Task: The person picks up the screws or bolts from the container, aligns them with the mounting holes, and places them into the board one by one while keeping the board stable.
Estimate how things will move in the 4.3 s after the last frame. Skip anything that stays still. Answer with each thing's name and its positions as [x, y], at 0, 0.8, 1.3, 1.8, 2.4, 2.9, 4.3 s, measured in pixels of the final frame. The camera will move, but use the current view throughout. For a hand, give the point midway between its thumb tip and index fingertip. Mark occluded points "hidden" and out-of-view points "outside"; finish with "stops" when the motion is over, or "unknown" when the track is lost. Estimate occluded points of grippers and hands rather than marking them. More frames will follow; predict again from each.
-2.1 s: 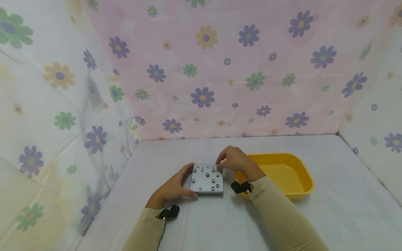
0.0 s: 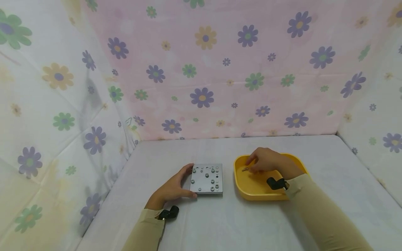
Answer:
small silver screw: [245, 169] [244, 170] [244, 171] [244, 172] [241, 162] [237, 159] [210, 164]
right hand: [243, 168] [242, 172] [243, 172] [242, 171] [239, 162] [235, 157] [207, 162]

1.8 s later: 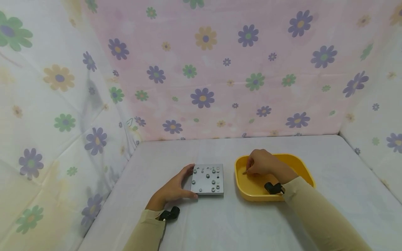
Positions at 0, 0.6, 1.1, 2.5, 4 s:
small silver screw: [245, 173] [242, 163] [238, 159] [211, 165] hidden
right hand: [243, 172] [240, 163] [236, 158] [208, 162] [203, 166]

